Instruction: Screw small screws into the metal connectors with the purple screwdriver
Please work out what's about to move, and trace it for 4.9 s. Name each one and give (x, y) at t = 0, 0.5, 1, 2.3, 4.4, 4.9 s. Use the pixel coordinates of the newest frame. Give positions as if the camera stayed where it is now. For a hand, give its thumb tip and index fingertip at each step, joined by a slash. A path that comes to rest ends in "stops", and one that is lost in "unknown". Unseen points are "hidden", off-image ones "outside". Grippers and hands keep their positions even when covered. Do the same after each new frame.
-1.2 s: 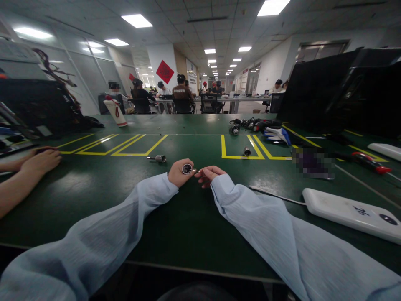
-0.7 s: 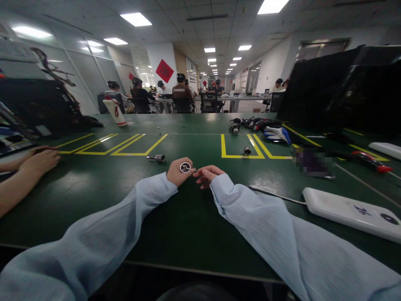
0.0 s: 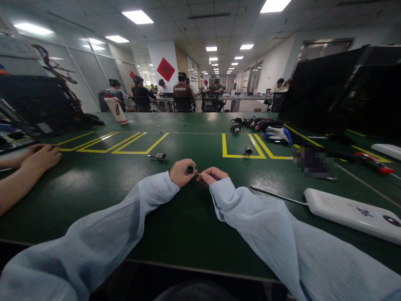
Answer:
purple screwdriver: (204, 176) (207, 176) (206, 177) (204, 174) hidden (208, 184)
round metal connector: (189, 170) (192, 172) (193, 175) (190, 171) (199, 170) (230, 152)
left hand: (197, 170)/(193, 172) (198, 174)/(195, 175) (198, 177)/(198, 177) (200, 173)/(194, 173) (208, 172)/(205, 173) (235, 156)/(232, 155)

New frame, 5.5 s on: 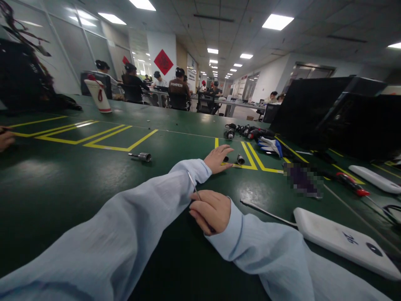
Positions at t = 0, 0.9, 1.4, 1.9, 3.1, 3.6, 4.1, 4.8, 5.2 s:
purple screwdriver: (198, 195) (202, 200) (199, 215) (200, 214) (203, 216) (206, 215) (205, 209) (205, 215) (196, 180)
round metal connector: (142, 157) (147, 156) (144, 162) (143, 163) hidden hidden hidden hidden (161, 174)
left hand: (232, 166)/(234, 152) (153, 159)/(152, 154) (151, 162)/(150, 161) (150, 164)/(149, 163) (147, 165)/(148, 165) (146, 166)/(147, 166) (161, 168)/(160, 170) (169, 177)/(169, 180) (168, 186)/(173, 171)
right hand: (193, 213)/(190, 212) (198, 215)/(197, 213) (192, 223)/(194, 223) (195, 227)/(195, 228) (195, 225)/(192, 218) (202, 224)/(196, 212) (201, 219)/(201, 222) (204, 219)/(198, 218) (189, 179)/(185, 179)

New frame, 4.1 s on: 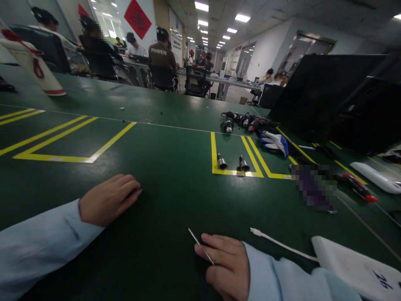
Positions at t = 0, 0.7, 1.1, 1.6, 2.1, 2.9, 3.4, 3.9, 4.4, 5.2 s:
purple screwdriver: (210, 259) (212, 278) (196, 225) (182, 221) (183, 222) (181, 222) (184, 221) (189, 211) (185, 215) (174, 208)
round metal connector: hidden hidden (142, 212) (142, 213) (143, 213) (143, 214) (144, 211) (153, 196) (155, 199) (154, 202)
left hand: (141, 193)/(142, 193) (154, 214)/(155, 214) (154, 226)/(159, 199) (151, 226)/(153, 210) (153, 223)/(154, 210) (151, 218)/(159, 210) (155, 226)/(155, 209) (166, 212)/(162, 196) (168, 207)/(162, 202) (165, 205)/(160, 202)
right hand: (207, 290)/(206, 282) (212, 291)/(201, 280) (185, 227)/(179, 223) (170, 216)/(166, 225) (170, 218)/(166, 226) (171, 218)/(166, 226) (174, 214)/(171, 230) (187, 202)/(180, 215) (175, 208)/(168, 218) (174, 203)/(166, 209)

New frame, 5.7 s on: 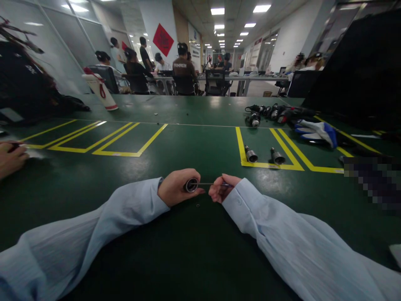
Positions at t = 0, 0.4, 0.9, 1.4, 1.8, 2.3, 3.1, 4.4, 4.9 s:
purple screwdriver: (216, 185) (224, 188) (218, 187) (212, 192) (215, 184) (225, 188) (224, 193) (222, 188) (220, 186)
round metal connector: (191, 185) (193, 185) (192, 185) (192, 187) (192, 185) (187, 184) (190, 188) (197, 169) (197, 170)
left hand: (203, 191)/(197, 186) (204, 194)/(198, 187) (205, 195)/(200, 186) (202, 192)/(198, 187) (202, 190)/(197, 186) (200, 193)/(199, 186) (199, 198)/(202, 191) (200, 176)/(201, 159) (202, 176)/(203, 162)
right hand: (219, 174)/(216, 185) (229, 168)/(229, 189) (221, 173)/(216, 190) (209, 183)/(204, 197) (217, 171)/(211, 185) (222, 172)/(223, 192) (224, 174)/(230, 196) (220, 179)/(215, 198) (213, 182)/(209, 194)

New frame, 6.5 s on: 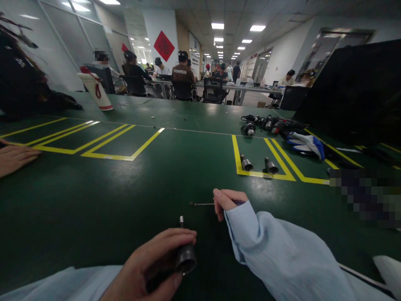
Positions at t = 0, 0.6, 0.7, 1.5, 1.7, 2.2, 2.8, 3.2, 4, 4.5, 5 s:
purple screwdriver: (219, 203) (239, 214) (241, 231) (237, 254) (237, 257) (232, 246) (226, 264) (224, 264) (219, 270) (220, 273) (219, 273)
round metal connector: (185, 253) (184, 237) (184, 236) (183, 242) (180, 241) (183, 232) stops
left hand: (181, 276)/(194, 242) (186, 250)/(192, 218) (186, 248)/(192, 218) (184, 261)/(198, 238) (180, 253)/(197, 239) (185, 244)/(193, 221) (185, 242)/(190, 218) (184, 241)/(188, 220) (184, 237)/(185, 223) stops
right hand: (214, 189)/(218, 214) (230, 198)/(236, 232) (233, 215)/(243, 253) (212, 256)/(237, 275) (213, 257)/(239, 274) (214, 235)/(238, 265) (206, 266)/(223, 286) (203, 265)/(218, 284) (197, 272)/(211, 291) (196, 277)/(213, 295) (197, 277)/(209, 292)

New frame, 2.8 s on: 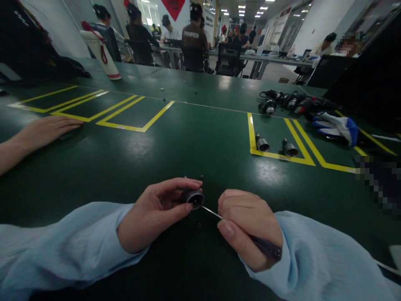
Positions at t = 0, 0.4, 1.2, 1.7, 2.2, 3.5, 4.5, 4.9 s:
purple screwdriver: (241, 230) (238, 230) (232, 234) (232, 237) (231, 237) (240, 213) (241, 212) (229, 230)
round metal connector: (194, 197) (193, 197) (191, 197) (191, 197) (191, 198) (190, 195) (193, 188) (193, 191)
left hand: (197, 207)/(202, 187) (197, 206)/(200, 188) (196, 203)/(196, 191) (194, 203)/(195, 192) (193, 204)/(196, 193) (194, 198)/(194, 191) (197, 194)/(200, 176) (198, 197)/(201, 180)
right hand: (221, 230)/(236, 247) (218, 228)/(230, 245) (211, 233)/(223, 249) (210, 237)/(224, 253) (210, 236)/(220, 250) (218, 191)/(237, 234) (235, 199)/(234, 227) (212, 228)/(216, 241)

